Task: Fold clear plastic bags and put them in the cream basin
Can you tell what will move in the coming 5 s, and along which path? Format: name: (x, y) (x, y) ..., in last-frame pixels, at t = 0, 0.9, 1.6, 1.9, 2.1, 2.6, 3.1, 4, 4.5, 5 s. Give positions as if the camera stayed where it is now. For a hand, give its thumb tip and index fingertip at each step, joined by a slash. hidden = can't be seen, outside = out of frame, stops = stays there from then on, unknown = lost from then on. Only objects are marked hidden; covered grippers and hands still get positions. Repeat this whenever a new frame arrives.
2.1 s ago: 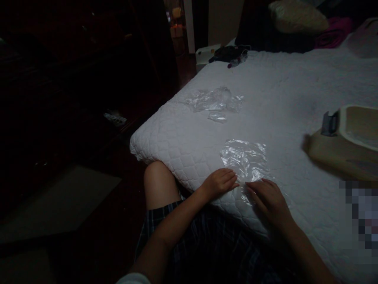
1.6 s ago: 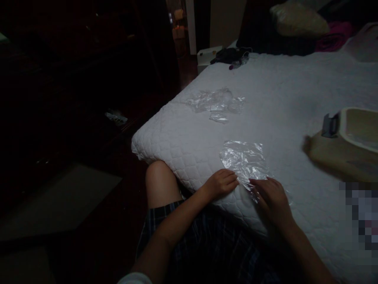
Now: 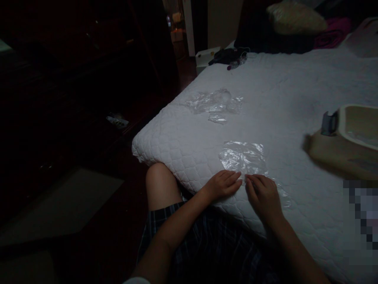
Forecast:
left hand: (236, 185)/(241, 183) (238, 186)/(238, 184) (235, 183)/(237, 180) (235, 183)/(236, 179) (235, 183)/(236, 179) (248, 196)/(247, 187) (241, 192)/(246, 184) (243, 194)/(245, 188) stops
right hand: (248, 182)/(244, 176) (242, 187)/(238, 174) (251, 185)/(250, 175) (269, 184)/(265, 174) (272, 184)/(267, 178) (277, 190)/(272, 183) (273, 190)/(266, 182) (259, 191)/(253, 187) (257, 184)/(261, 182) (258, 185)/(257, 181)

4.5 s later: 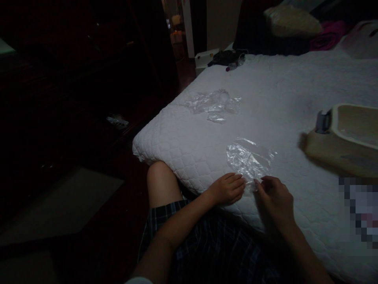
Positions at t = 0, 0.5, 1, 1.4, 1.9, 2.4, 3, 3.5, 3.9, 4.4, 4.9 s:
right hand: (255, 182)/(259, 179) (256, 183)/(255, 179) (258, 184)/(254, 181) (255, 179)/(257, 172) (263, 178)/(264, 171) (252, 185)/(246, 177) (279, 187)/(274, 182) (270, 189)/(265, 186) (269, 192)/(262, 188) (269, 190)/(262, 189) (263, 184)/(264, 189)

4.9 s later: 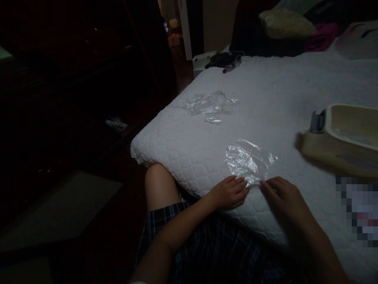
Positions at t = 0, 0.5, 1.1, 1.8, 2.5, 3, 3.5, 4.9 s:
clear plastic bag: (250, 165) (250, 164) (249, 162) (244, 164) (239, 164) stops
left hand: (244, 200)/(248, 190) (244, 200)/(248, 190) (244, 200)/(248, 190) (245, 197)/(245, 182) (244, 198)/(247, 183) (219, 148)/(219, 148) stops
right hand: (261, 185)/(262, 189) (262, 181)/(264, 178) (254, 186)/(249, 182) (258, 185)/(252, 179) (265, 176)/(262, 170) (255, 154)/(256, 158) (251, 156)/(253, 158) (254, 157)/(255, 158)

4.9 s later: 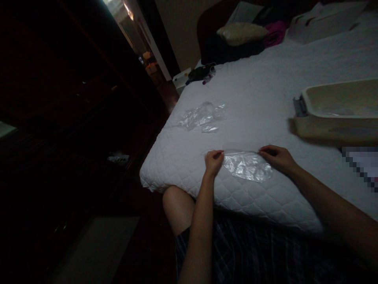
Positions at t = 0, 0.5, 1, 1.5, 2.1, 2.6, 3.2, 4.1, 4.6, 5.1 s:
left hand: (223, 154)/(224, 152) (223, 155)/(224, 153) (220, 157)/(225, 155) (224, 156)/(226, 155) (224, 159)/(227, 153) (230, 167)/(232, 162) stops
right hand: (258, 153)/(259, 152) (259, 152)/(259, 152) (261, 154)/(258, 153) (263, 151)/(257, 149) (237, 179)/(234, 160) (243, 175)/(240, 157) (255, 165)/(256, 152) (253, 169)/(250, 157) (263, 169)/(257, 158) (266, 165)/(260, 159)

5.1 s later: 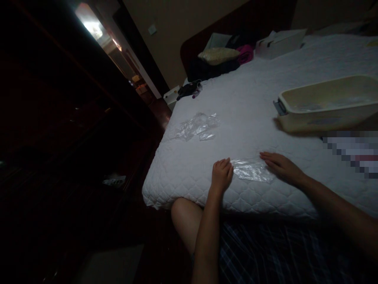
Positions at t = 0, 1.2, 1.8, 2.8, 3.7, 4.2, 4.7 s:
left hand: (233, 168)/(233, 165) (232, 168)/(229, 164) (233, 167)/(226, 156) (231, 167)/(228, 164) (230, 170)/(234, 167) (234, 172)/(236, 169) (230, 176)/(234, 170)
right hand: (265, 162)/(258, 158) (262, 165)/(267, 162) (262, 164)/(268, 164) (263, 165)/(264, 163) (267, 163)/(267, 162) (253, 171)/(247, 160) (245, 192)/(241, 171)

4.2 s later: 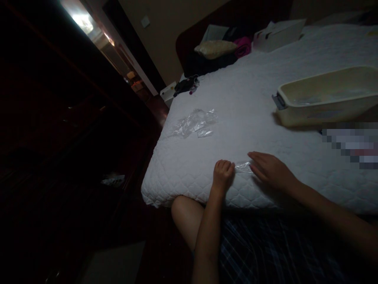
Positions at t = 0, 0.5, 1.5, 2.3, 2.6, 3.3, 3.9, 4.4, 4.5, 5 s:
clear plastic bag: (248, 167) (250, 167) (247, 164) (248, 162) (247, 164) (250, 160) stops
left hand: (233, 169)/(235, 165) (229, 173)/(233, 167) (238, 180)/(236, 168) stops
right hand: (252, 167)/(247, 156) (244, 189)/(241, 168) (238, 180)/(233, 165) (246, 181)/(237, 166) unknown

